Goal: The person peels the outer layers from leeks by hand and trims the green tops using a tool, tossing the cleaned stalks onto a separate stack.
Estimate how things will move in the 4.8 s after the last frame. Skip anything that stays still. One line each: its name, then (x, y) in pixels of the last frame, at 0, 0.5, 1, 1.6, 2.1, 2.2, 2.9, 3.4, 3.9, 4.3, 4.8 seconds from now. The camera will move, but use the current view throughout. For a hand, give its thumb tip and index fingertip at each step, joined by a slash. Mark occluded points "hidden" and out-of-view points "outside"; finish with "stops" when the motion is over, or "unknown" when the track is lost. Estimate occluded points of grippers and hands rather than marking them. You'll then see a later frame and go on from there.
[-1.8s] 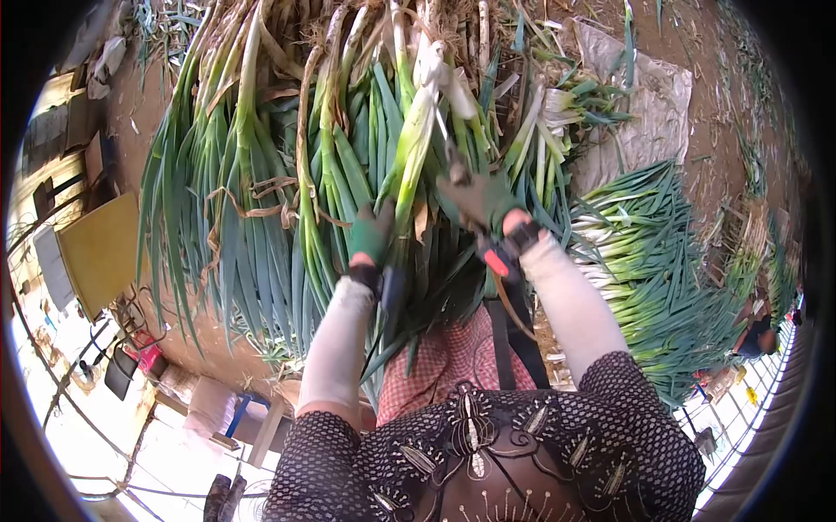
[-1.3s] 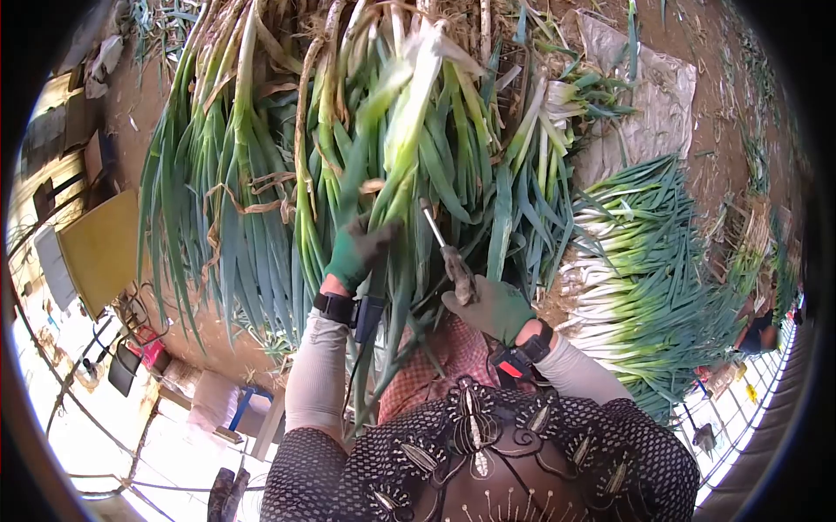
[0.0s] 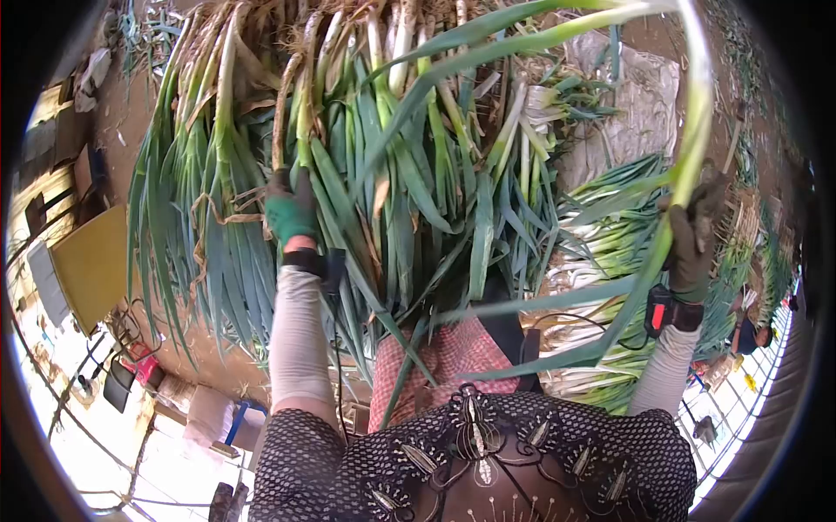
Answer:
air blow gun with metal nozzle: (716, 183) (524, 184) (448, 270) (437, 229) (435, 190) (442, 196) (630, 298) (611, 209) (449, 263) (419, 197) (450, 136)
leek: (682, 196) (505, 181) (505, 181) (505, 181) (505, 181) (505, 181) hidden hidden hidden hidden hidden
leek: (306, 159) (330, 169) (392, 200) (411, 215) (422, 216) (440, 233) (615, 294) (595, 224) (480, 166) (480, 166) hidden
leek: (278, 163) (299, 187) (321, 228) (321, 228) (321, 228) (321, 228) (310, 186) (355, 168) (392, 204) (387, 207) (386, 221)
left hand: (312, 172)/(292, 171) (360, 198)/(327, 187) (391, 241)/(370, 227) (423, 258)/(407, 253) (441, 270)/(427, 267) (462, 290)/(448, 286) (321, 198)/(310, 193) (367, 180)/(342, 170) (405, 220)/(401, 211) (400, 232)/(396, 221) (400, 250)/(393, 238)
right hand: (673, 211)/(670, 196) (519, 204)/(535, 201) (445, 307)/(469, 296) (433, 255)/(455, 254) (430, 217)/(446, 211) (441, 227)/(454, 213) (619, 319)/(628, 291) (595, 231)/(609, 212) (449, 298)/(461, 296) (414, 231)/(426, 231) (441, 161)/(457, 167)

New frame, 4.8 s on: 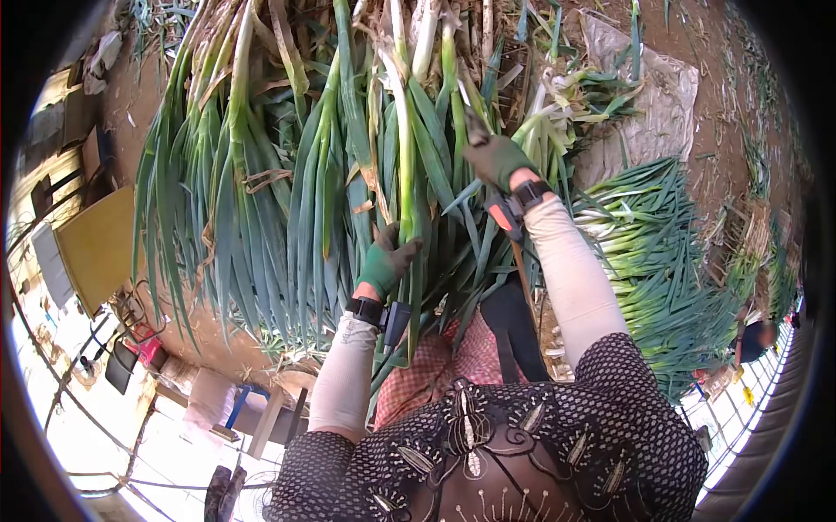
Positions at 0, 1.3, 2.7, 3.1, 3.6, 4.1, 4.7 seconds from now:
air blow gun with metal nozzle: (474, 125) (518, 253) (445, 131) (441, 152) (464, 181) (702, 189) (726, 274)
leek: (406, 209) (524, 176) (524, 176) (524, 176) (524, 176) hidden hidden
leek: (418, 98) (408, 112) (437, 197) (427, 216) (458, 238) (656, 229) (686, 276)
left hand: (418, 240)/(410, 227) (423, 149)/(397, 140) (454, 235)/(422, 204) (443, 252)/(430, 229) (477, 293)/(472, 278) (429, 190)/(392, 161) (445, 117)/(424, 95)
right hand: (464, 150)/(480, 157) (507, 287)/(514, 284) (443, 162)/(449, 157) (437, 176)/(459, 178) (456, 215)/(452, 217) (659, 221)/(645, 190) (685, 301)/(678, 259)

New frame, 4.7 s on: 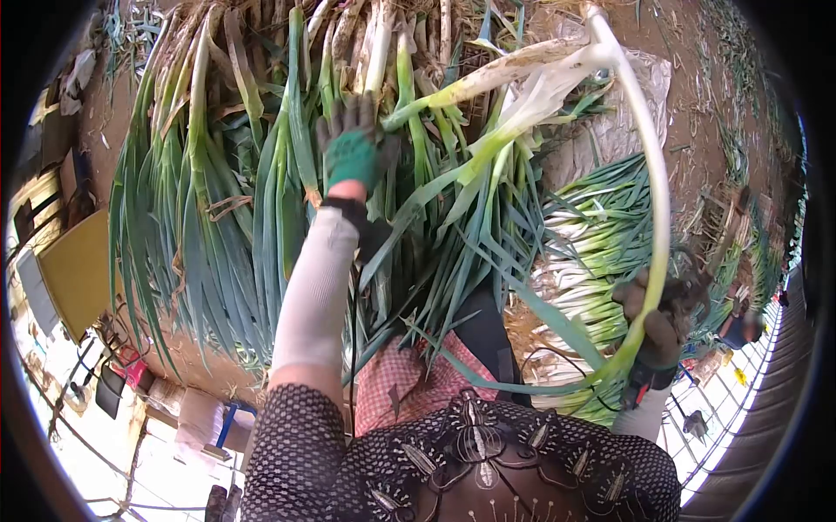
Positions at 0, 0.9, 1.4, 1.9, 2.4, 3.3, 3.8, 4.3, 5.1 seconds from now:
air blow gun with metal nozzle: (699, 284) (486, 222) (450, 219) (444, 203) (445, 207) (478, 263) (457, 132) (528, 192) (497, 200)
leek: (654, 287) (520, 180) (520, 180) (520, 180) (520, 180) (520, 180) hidden hidden hidden
thick leek: (370, 104) (368, 146) (403, 155) (406, 183) (414, 193) (429, 216) (453, 247) (506, 256) (490, 154)
leek: (282, 128) (282, 128) (282, 128) (282, 128) (282, 128) (282, 128) (282, 128) (282, 128) (282, 145)
left hand: (396, 136)/(373, 114) (393, 169)/(352, 162) (409, 201)/(389, 196) (409, 221)/(401, 205) (420, 229)/(405, 202) (430, 252)/(436, 246) (461, 288)/(466, 279) (422, 235)/(384, 211) (310, 163)/(263, 153)
right hand: (653, 316)/(646, 270) (479, 251)/(485, 236) (448, 249)/(458, 244) (441, 230)/(454, 233) (437, 233)/(445, 239) (476, 290)/(488, 289) (456, 162)/(468, 168) (501, 225)/(495, 195) (485, 231)/(493, 218)

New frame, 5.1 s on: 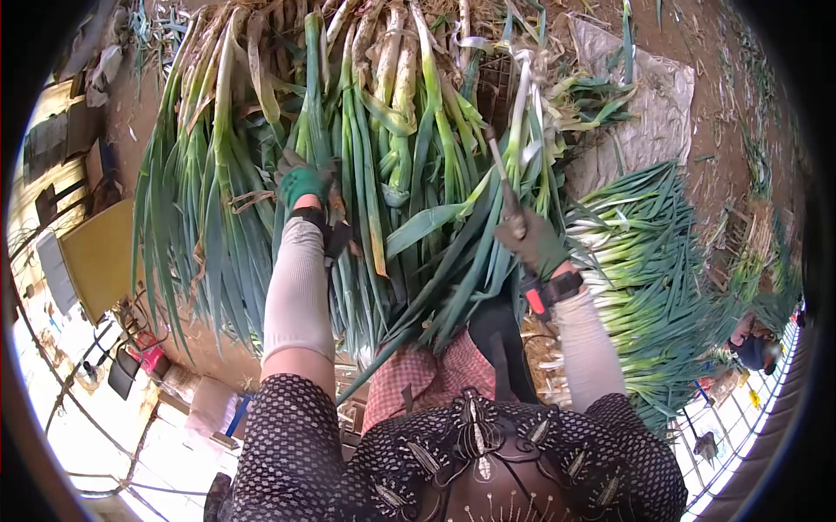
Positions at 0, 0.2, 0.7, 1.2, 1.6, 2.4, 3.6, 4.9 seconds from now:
air blow gun with metal nozzle: (511, 202) (474, 221) (440, 244) (415, 176) (435, 244) (536, 192) (433, 240) (395, 135)
leek: (303, 144) (318, 144) (380, 183) (392, 198) (402, 224) (507, 215) (512, 161) hidden
thick leek: hidden hidden hidden hidden hidden (368, 110) (405, 159) (363, 181)
left hand: (330, 162)/(285, 151) (343, 169)/(316, 162) (403, 209)/(382, 207) (414, 239)/(404, 234) (421, 256)/(417, 250) (443, 271)/(441, 253) (405, 197)/(406, 190) (362, 198)/(365, 189)
right hand: (498, 232)/(507, 220) (467, 251)/(475, 234) (435, 274)/(450, 273) (410, 206)/(424, 210) (432, 266)/(448, 268) (509, 221)/(509, 197) (431, 270)/(450, 265) (386, 162)/(398, 171)

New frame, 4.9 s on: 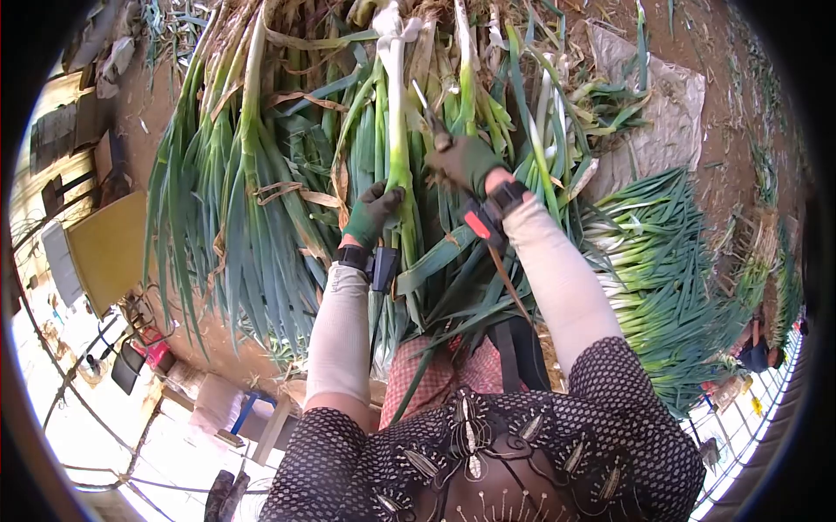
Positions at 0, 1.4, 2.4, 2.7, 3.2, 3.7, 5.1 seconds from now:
air blow gun with metal nozzle: (436, 130) (571, 173) (498, 232) (478, 125) (530, 181) (615, 178) (480, 257)
thick leek: (398, 176) (549, 163) (549, 163) (549, 163) (549, 163) (549, 163) hidden
leek: (466, 85) (468, 135) (471, 219) (469, 223) (525, 224) (593, 204) (560, 178)
thick leek: hidden hidden (385, 98) (385, 98) (385, 98) (365, 141) (416, 172)
left hand: (399, 192)/(400, 184) (486, 188)/(457, 170) (481, 250)/(480, 242) (482, 254)/(482, 248) (511, 282)/(505, 264) (377, 168)/(352, 163) (429, 185)/(428, 187)
right hand: (428, 157)/(437, 166) (557, 194)/(570, 198) (491, 259)/(506, 258) (469, 155)/(480, 166) (518, 213)/(519, 201) (595, 199)/(606, 183) (481, 284)/(498, 267)

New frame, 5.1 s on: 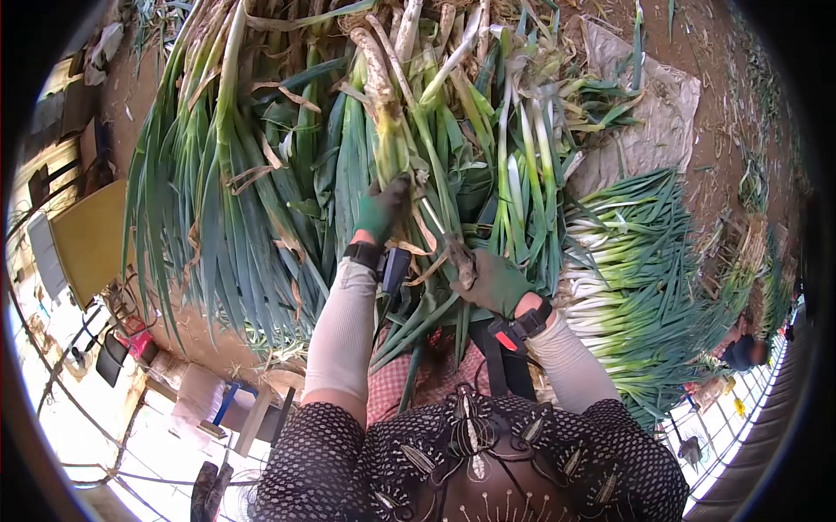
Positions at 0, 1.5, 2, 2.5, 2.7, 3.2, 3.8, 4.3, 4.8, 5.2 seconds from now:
air blow gun with metal nozzle: (456, 253) (391, 161) (689, 195) (530, 212) (476, 205) (450, 208) (457, 203) (419, 256) (425, 242) (402, 141)
thick leek: (393, 163) (405, 225) (646, 237) (532, 192) stops
leek: hidden hidden (365, 107) (367, 129) (396, 160) (342, 145) (346, 142) (362, 199) (378, 204) (389, 215)
left hand: (405, 177)/(405, 179) (396, 233)/(389, 220) (411, 163)/(371, 143) (398, 182)/(367, 171) (448, 243)/(423, 231) (360, 153)/(330, 145) (366, 166)/(335, 137) (385, 212)/(372, 202) (404, 221)/(395, 217) (413, 234)/(409, 231)
right hand: (456, 281)/(474, 264) (381, 194)/(410, 181) (646, 217)/(652, 187) (515, 235)/(524, 218) (467, 242)/(480, 225) (444, 243)/(458, 223) (450, 242)/(451, 229) (413, 285)/(431, 288) (413, 274)/(437, 265) (393, 176)/(416, 173)

